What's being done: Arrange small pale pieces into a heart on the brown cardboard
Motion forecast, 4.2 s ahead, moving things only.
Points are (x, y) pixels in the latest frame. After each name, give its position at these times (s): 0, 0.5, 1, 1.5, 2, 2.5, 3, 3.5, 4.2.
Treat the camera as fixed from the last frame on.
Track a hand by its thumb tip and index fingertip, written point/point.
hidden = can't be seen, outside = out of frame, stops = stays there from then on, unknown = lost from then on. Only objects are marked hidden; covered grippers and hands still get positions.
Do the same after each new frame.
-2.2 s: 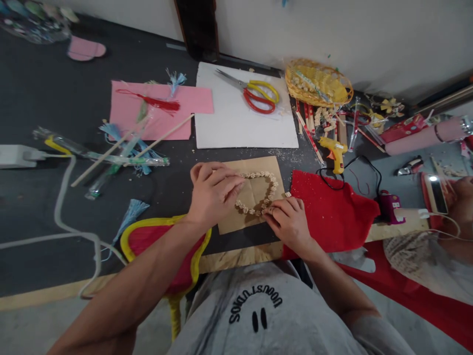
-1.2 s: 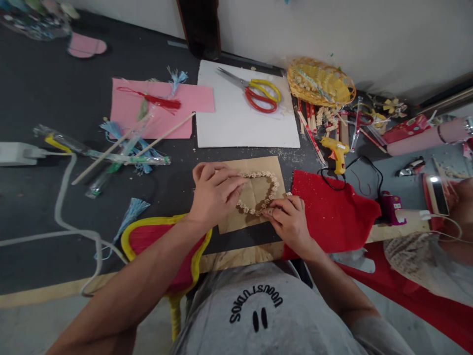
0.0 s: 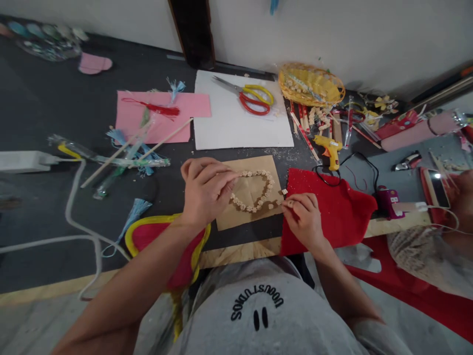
small pale wooden piece: (271, 206) (271, 206) (271, 206) (271, 204) (271, 203) (285, 197) (286, 192) (285, 175) (296, 164)
small pale wooden piece: hidden (278, 200) (278, 200) hidden hidden hidden (283, 193) (282, 180) (280, 163)
left hand: (235, 176)/(240, 178) (237, 219)/(244, 215) (234, 235)/(236, 224) (224, 245)/(228, 235) (219, 252)/(225, 243) (221, 240)/(226, 232) (262, 201)/(267, 190) (248, 203)/(248, 190) (252, 210)/(254, 201)
right hand: (284, 206)/(281, 206) (302, 204)/(297, 202) (299, 206)/(294, 204) (270, 208)/(269, 201) (273, 203)/(270, 203) (287, 195)/(285, 195) (290, 190)/(288, 189) (287, 177)/(283, 177) (297, 167)/(294, 160)

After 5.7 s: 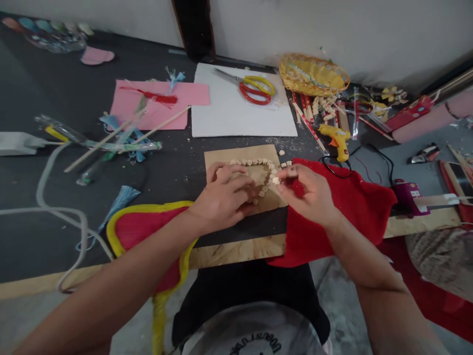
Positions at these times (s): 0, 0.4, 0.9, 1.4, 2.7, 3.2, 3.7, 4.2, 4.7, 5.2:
small pale wooden piece: (276, 180) (262, 195) (256, 203) (255, 204) (255, 204) hidden hidden hidden hidden hidden
left hand: (253, 205)/(254, 199) (247, 201)/(251, 200) (251, 190)/(250, 188) (250, 189)/(251, 188) (242, 183)/(241, 182) (253, 202)/(254, 202) (250, 201)/(253, 202) stops
right hand: (279, 185)/(275, 181) (267, 197)/(262, 196) (259, 203)/(260, 205) (256, 207)/(258, 205) (277, 180)/(274, 179) (273, 187)/(270, 185) (266, 204)/(267, 206) (266, 204)/(265, 208) (268, 202)/(269, 205) (264, 202)/(266, 205)

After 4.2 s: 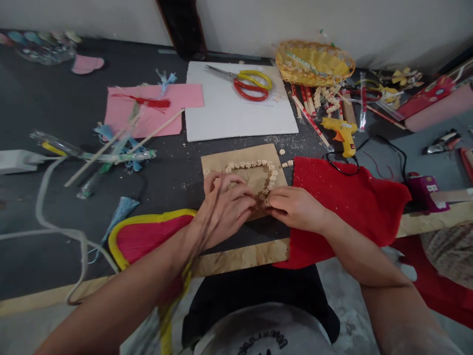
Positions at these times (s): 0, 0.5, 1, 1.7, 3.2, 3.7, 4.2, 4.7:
right hand: (268, 208)/(267, 212) (270, 206)/(271, 208) (266, 205)/(268, 209) (267, 202)/(268, 209) (260, 219)/(259, 217) (260, 218)/(262, 218) (261, 216)/(267, 218) (261, 213)/(256, 213)

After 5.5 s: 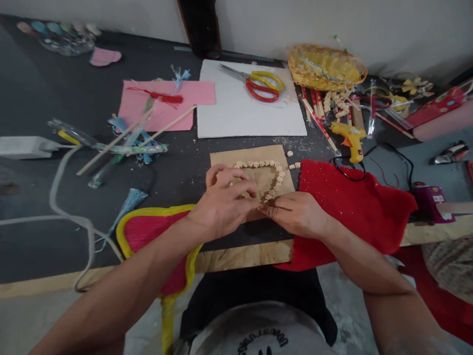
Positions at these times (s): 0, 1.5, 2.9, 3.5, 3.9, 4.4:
left hand: (247, 200)/(258, 207) (258, 206)/(259, 207) stops
right hand: (267, 213)/(263, 211) (295, 179)/(287, 180) (271, 200)/(268, 206) (275, 195)/(271, 199) stops

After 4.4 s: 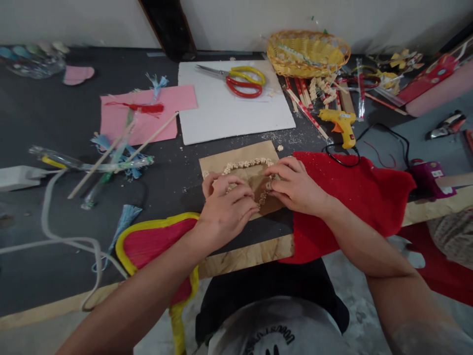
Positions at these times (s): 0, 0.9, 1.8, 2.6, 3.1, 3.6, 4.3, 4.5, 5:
small pale wooden piece: (280, 148) (280, 148) (280, 148) (280, 148) (280, 148) (282, 144) (235, 186) (233, 187) (248, 203)
left hand: (256, 204)/(254, 209) (253, 204)/(254, 210) (255, 203)/(254, 209) (241, 189)/(240, 189) (185, 170)/(193, 151) (196, 174)/(216, 168) (211, 190)/(216, 193) (213, 191)/(217, 194) (218, 190)/(218, 196)
right hand: (269, 191)/(266, 193) (284, 171)/(279, 173) (301, 154)/(288, 150) (300, 153)/(294, 154) (289, 150)/(284, 148) (283, 148)/(282, 148) (239, 188)/(239, 185) (237, 189)/(236, 187) (250, 205)/(251, 204)

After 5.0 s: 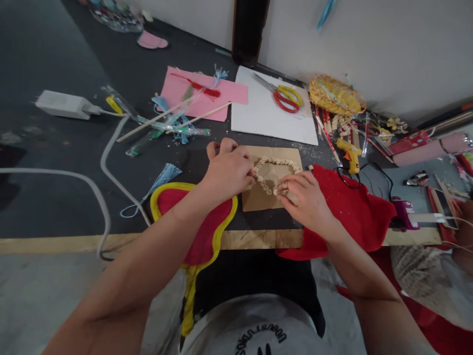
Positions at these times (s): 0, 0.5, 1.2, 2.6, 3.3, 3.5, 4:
left hand: (249, 175)/(248, 180) (250, 174)/(248, 179) (251, 175)/(248, 179) (245, 184)/(247, 183) (258, 184)/(259, 182) (257, 204)/(257, 199) (248, 226)/(251, 218)
right hand: (277, 193)/(277, 194) (276, 197)/(275, 197) (273, 200)/(274, 195) (313, 200)/(307, 201) (310, 201)/(303, 202) (311, 202)/(305, 201) (302, 174)/(297, 168)

